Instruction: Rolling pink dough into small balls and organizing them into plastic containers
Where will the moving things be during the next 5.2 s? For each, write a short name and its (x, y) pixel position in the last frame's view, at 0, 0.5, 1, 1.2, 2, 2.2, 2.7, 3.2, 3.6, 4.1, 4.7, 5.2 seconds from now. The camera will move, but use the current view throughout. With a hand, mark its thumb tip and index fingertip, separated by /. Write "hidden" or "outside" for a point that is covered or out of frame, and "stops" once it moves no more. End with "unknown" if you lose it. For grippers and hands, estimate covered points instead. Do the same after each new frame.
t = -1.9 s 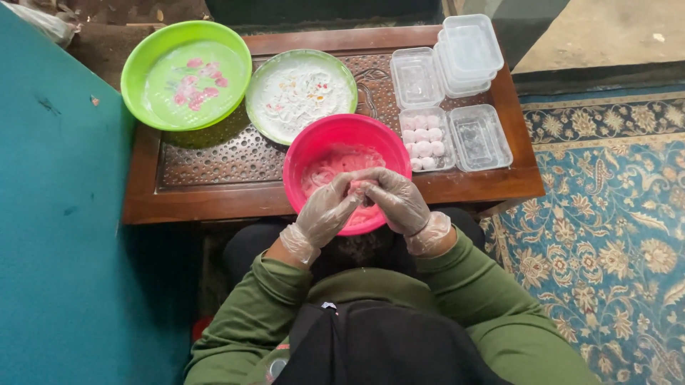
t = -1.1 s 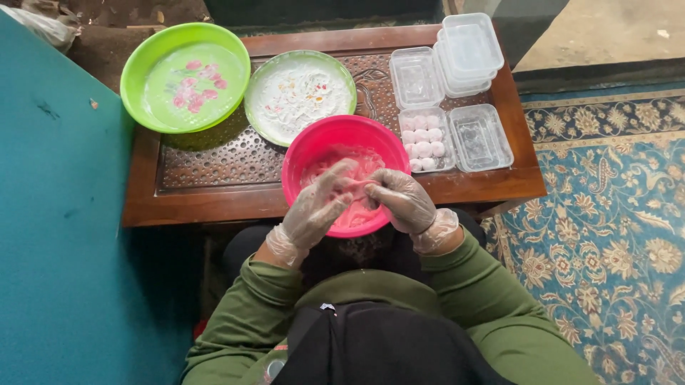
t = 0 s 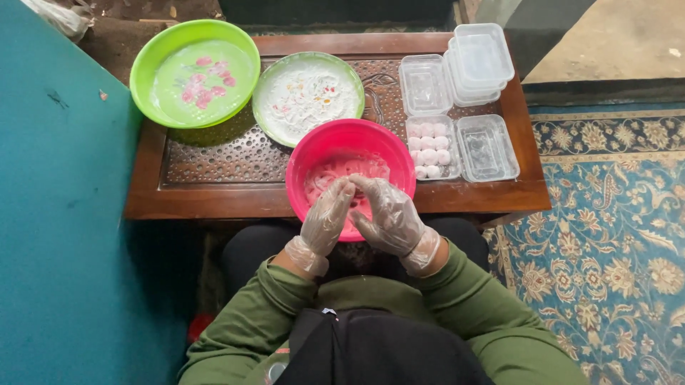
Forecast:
small piece of pink dough: (355, 192) (350, 193) (368, 184) (352, 195) (369, 191) (359, 200) (363, 193) (356, 196) (356, 199) (371, 199) (359, 210) (361, 200)
left hand: (352, 195)/(360, 179) (356, 192)/(360, 194) (350, 187)/(357, 189) (353, 192)/(370, 191) (344, 187)/(347, 166) (366, 200)/(366, 196) (360, 197)/(365, 197) (362, 199)/(371, 193) (356, 203)/(365, 191) (357, 202)/(364, 206) (359, 210)/(366, 201) (361, 218)/(366, 211)
right hand: (347, 211)/(348, 176) (349, 199)/(346, 183) (390, 181)/(386, 172) (354, 202)/(347, 174) (364, 191)/(365, 182) (360, 204)/(352, 186) (366, 197)/(362, 192) (357, 198)/(349, 177) (352, 211)/(345, 183) (378, 199)/(380, 196) (351, 222)/(345, 186) (342, 216)/(338, 203)

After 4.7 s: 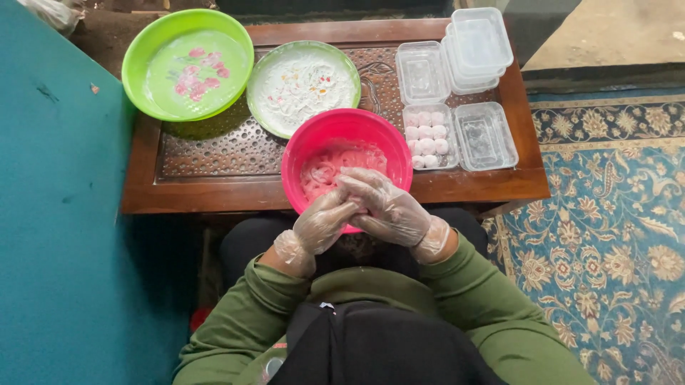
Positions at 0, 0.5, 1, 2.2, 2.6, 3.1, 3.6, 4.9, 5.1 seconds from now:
small piece of pink dough: (355, 203) (358, 193) (360, 182) (378, 183) (358, 192) (370, 194) (368, 185) (358, 195) (366, 203)
left hand: (356, 203)/(363, 194) (358, 211)/(363, 204) (354, 193)/(362, 181) (331, 173)/(348, 160) (369, 199)/(372, 189) (365, 197)/(369, 200) (346, 186)/(362, 181) (351, 195)/(364, 189) (363, 206)/(375, 194)
right hand: (348, 215)/(340, 179) (338, 209)/(334, 196) (383, 173)/(370, 179) (368, 186)/(371, 171) (360, 200)/(352, 176) (372, 198)/(373, 189) (380, 186)/(377, 170) (358, 218)/(357, 174) (355, 206)/(353, 183)

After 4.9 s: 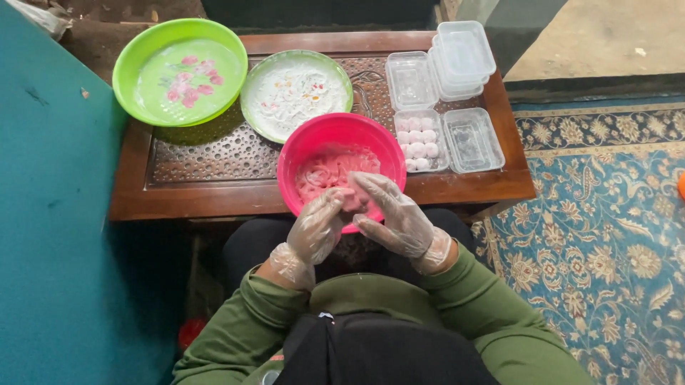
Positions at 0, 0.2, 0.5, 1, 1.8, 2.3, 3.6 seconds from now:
small piece of pink dough: (349, 199) (356, 207) (360, 201) (348, 205) (360, 207) (350, 200) (345, 210)
left hand: (342, 199)/(354, 193) (353, 210)/(366, 198) (343, 199)/(350, 203) (347, 205)/(352, 202) (342, 209)/(348, 211) (341, 197)/(352, 202) (347, 218)/(356, 209)
right hand: (350, 221)/(349, 177) (346, 210)/(344, 186) (360, 202)/(361, 196) (344, 216)/(335, 187) (363, 208)/(366, 203) (348, 204)/(342, 188) (337, 225)/(330, 190)

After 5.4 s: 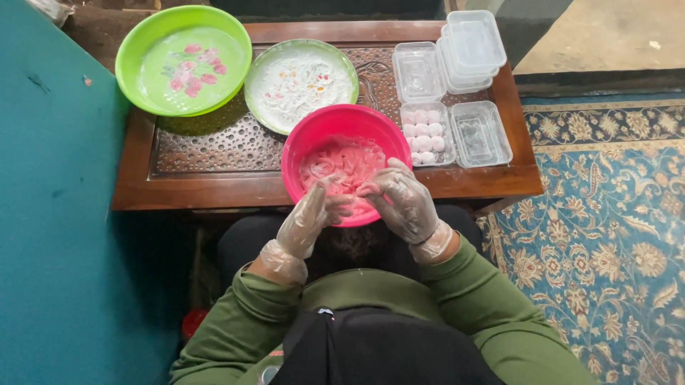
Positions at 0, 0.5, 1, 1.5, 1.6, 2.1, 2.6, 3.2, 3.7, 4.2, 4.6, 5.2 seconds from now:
small piece of pink dough: (365, 191) (351, 207) (362, 189) (350, 202) (355, 205) (360, 197) (355, 203) (360, 195) (354, 200) (356, 202) (331, 208) hidden
left hand: (323, 189)/(339, 180) (345, 194)/(350, 199) (336, 194)/(336, 199) (347, 198)/(351, 197) (347, 199)/(353, 202) (334, 197)/(341, 201) (343, 198)/(350, 202) (333, 192)/(345, 197) (339, 194)/(351, 195) (307, 186)/(339, 169) (317, 178)/(332, 169) (304, 185)/(335, 157)
right hand: (361, 193)/(361, 190) (349, 218)/(346, 179) (379, 188)/(377, 182) (343, 211)/(339, 183) (344, 207)/(344, 189) (375, 188)/(374, 189) (343, 224)/(342, 178) (373, 187)/(372, 188) (341, 229)/(346, 174) (351, 200)/(353, 194) (327, 226)/(325, 192) (318, 252)/(294, 199)

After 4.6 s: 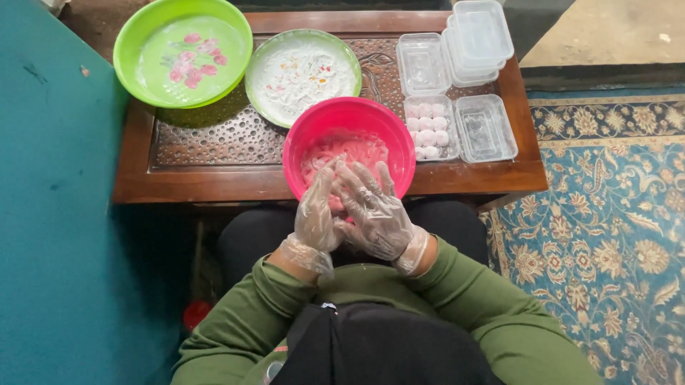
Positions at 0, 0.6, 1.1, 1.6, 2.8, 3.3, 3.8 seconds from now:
left hand: (322, 171)/(338, 163) (310, 179)/(342, 150) (338, 198)/(320, 157) (329, 193)/(326, 150) (306, 179)/(339, 134) (315, 196)/(338, 153) (311, 187)/(332, 148)
right hand: (332, 220)/(331, 186) (323, 247)/(299, 192) (331, 228)/(321, 173) (335, 247)/(322, 182) (347, 218)/(338, 165) (342, 228)/(332, 174) (338, 240)/(330, 184)

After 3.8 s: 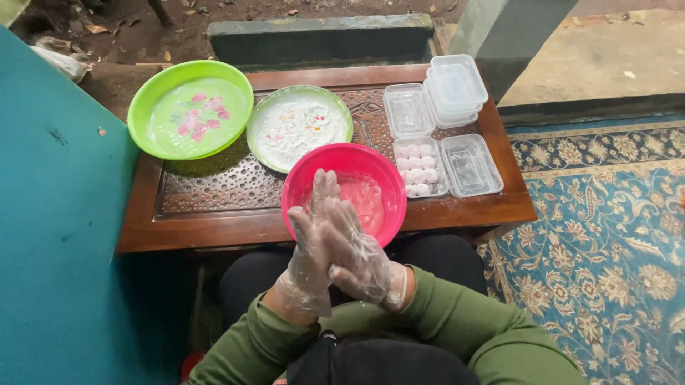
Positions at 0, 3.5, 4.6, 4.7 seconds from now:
left hand: (306, 224)/(323, 187) (351, 215)/(371, 194) (288, 144)/(287, 129) (288, 149)/(289, 128)
right hand: (333, 272)/(322, 220) (350, 216)/(349, 167) (411, 174)/(403, 157) (409, 172)/(402, 156)

